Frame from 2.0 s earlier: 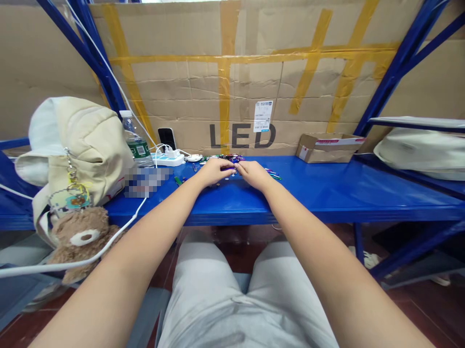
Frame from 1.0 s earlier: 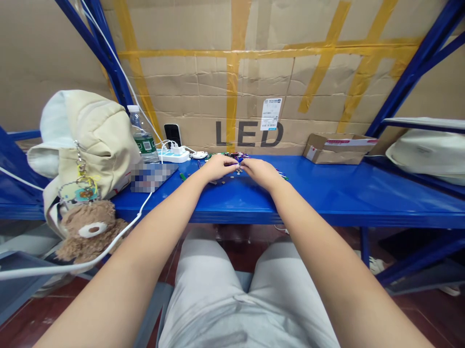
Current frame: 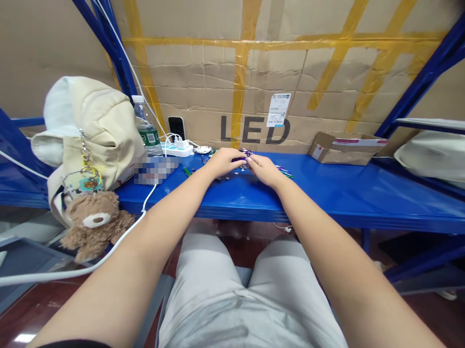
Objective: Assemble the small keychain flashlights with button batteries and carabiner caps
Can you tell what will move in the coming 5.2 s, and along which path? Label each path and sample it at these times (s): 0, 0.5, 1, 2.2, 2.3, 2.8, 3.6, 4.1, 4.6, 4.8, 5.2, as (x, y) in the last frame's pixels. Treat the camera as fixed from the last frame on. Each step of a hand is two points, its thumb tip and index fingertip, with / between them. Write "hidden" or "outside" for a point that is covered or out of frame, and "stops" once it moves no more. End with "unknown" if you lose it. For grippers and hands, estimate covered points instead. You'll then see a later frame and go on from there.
purple carabiner cap: hidden hidden hidden hidden (275, 169) (277, 172) (262, 165) (249, 168) (247, 163) stops
left hand: (245, 162)/(249, 159) (242, 165)/(244, 165) (242, 167)/(246, 165) (242, 161)/(246, 157) (242, 164)/(247, 160) (243, 167)/(247, 164) (242, 158)/(246, 157) (248, 166)/(244, 168) (246, 159)/(243, 163) (246, 163)/(243, 164) (243, 168)/(249, 161)
right hand: (247, 158)/(248, 168) (246, 164)/(247, 166) (245, 164)/(246, 168) (280, 165)/(281, 169) (278, 168)/(279, 171) (281, 173)/(278, 174) (260, 167)/(260, 167) (248, 167)/(248, 168) (242, 167)/(245, 167) (246, 167)/(250, 168) (249, 166)/(250, 167)

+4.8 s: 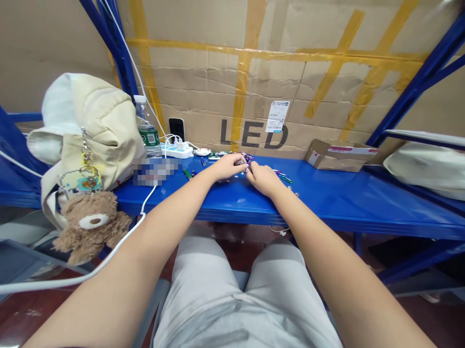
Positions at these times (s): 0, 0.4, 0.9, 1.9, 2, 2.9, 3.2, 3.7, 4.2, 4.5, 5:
green mini flashlight: hidden hidden hidden hidden hidden (223, 149) (237, 161) (229, 151) (226, 147) (233, 152) (248, 172)
left hand: (247, 166)/(244, 167) (244, 172)/(249, 165) (249, 167)/(252, 167) (221, 139)/(223, 136) unknown
right hand: (247, 170)/(250, 171) (250, 170)/(250, 170) (251, 169)/(251, 171) (254, 168)/(254, 162) (254, 169)/(253, 163) (246, 174)/(244, 175) (253, 175)/(246, 176) (257, 177)/(254, 176) (261, 178)/(264, 181) (260, 173)/(263, 176) (258, 161)/(258, 164)

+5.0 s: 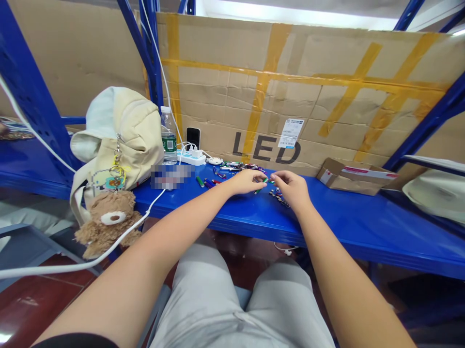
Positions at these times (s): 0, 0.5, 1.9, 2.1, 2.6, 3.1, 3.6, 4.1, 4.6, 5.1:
green mini flashlight: (261, 185) (260, 187) (244, 156) (254, 166) (261, 181) (261, 180) (259, 185) (260, 186) (244, 152) (233, 148)
left hand: (266, 185)/(268, 183) (266, 185)/(267, 183) (250, 162)/(249, 156) (255, 172)/(256, 167) (263, 188)/(265, 181) (265, 187)/(267, 179) (263, 187)/(262, 182) (264, 188)/(265, 184) (250, 156)/(249, 152) (237, 149)/(235, 145)
right hand: (272, 175)/(271, 178) (268, 178)/(266, 180) (258, 189)/(252, 189) (257, 189)/(250, 189) (260, 190)/(255, 189) (272, 177)/(269, 176) (267, 180)/(263, 181) (266, 181)/(267, 184) (263, 181)/(260, 181) (240, 186)/(238, 186)

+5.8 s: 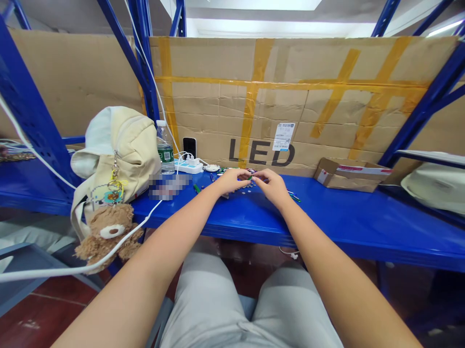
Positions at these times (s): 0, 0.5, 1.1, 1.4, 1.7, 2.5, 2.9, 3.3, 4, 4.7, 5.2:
green mini flashlight: (247, 177) (245, 177) (246, 180) (244, 179) (247, 179) (250, 176) (253, 174) (243, 173) (245, 174) (261, 181) (260, 178)
green carabiner cap: hidden hidden hidden hidden hidden hidden hidden hidden (295, 197) (265, 187) (264, 182)
left hand: (251, 182)/(253, 179) (249, 181)/(250, 177) (248, 183)/(251, 180) (248, 183)/(251, 180) (251, 184)/(254, 181) (254, 181)/(255, 179) (254, 179)/(255, 177) (248, 175)/(251, 169) (250, 176)/(250, 173) (258, 182)/(268, 176) (257, 177)/(262, 175)
right hand: (253, 177)/(253, 177) (264, 179)/(263, 180) (278, 195)/(279, 196) (277, 203)/(276, 204) (265, 179)/(268, 178) (255, 171)/(256, 178) (259, 172)/(261, 182) (282, 169)/(278, 170) (291, 195)/(297, 199) (260, 179)/(268, 189) unknown

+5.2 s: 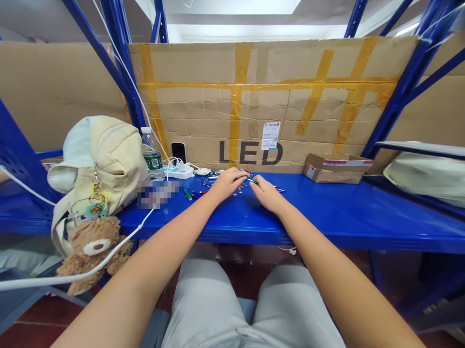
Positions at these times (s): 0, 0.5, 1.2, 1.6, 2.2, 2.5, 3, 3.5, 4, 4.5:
dark blue mini flashlight: hidden hidden hidden hidden hidden hidden hidden hidden (229, 171) (234, 188)
left hand: (245, 178)/(250, 175) (246, 178)/(249, 175) (250, 184)/(252, 182) (251, 183)/(254, 178) (224, 173)/(222, 168) (216, 168)/(216, 166) (201, 188)/(207, 182) unknown

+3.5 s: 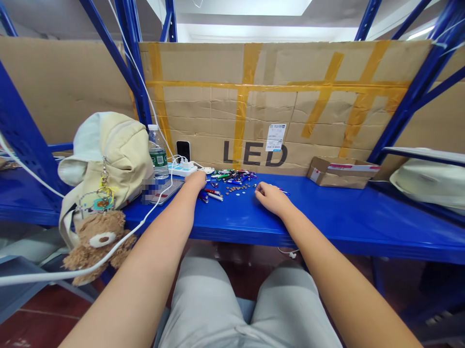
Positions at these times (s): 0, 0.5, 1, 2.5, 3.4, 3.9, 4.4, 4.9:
dark blue mini flashlight: hidden (234, 171) (238, 188) (238, 184) (239, 190) stops
right hand: (256, 192)/(255, 194) (242, 195)/(236, 192) (249, 194)/(246, 193) (265, 181)/(263, 179) (261, 196)/(265, 199) stops

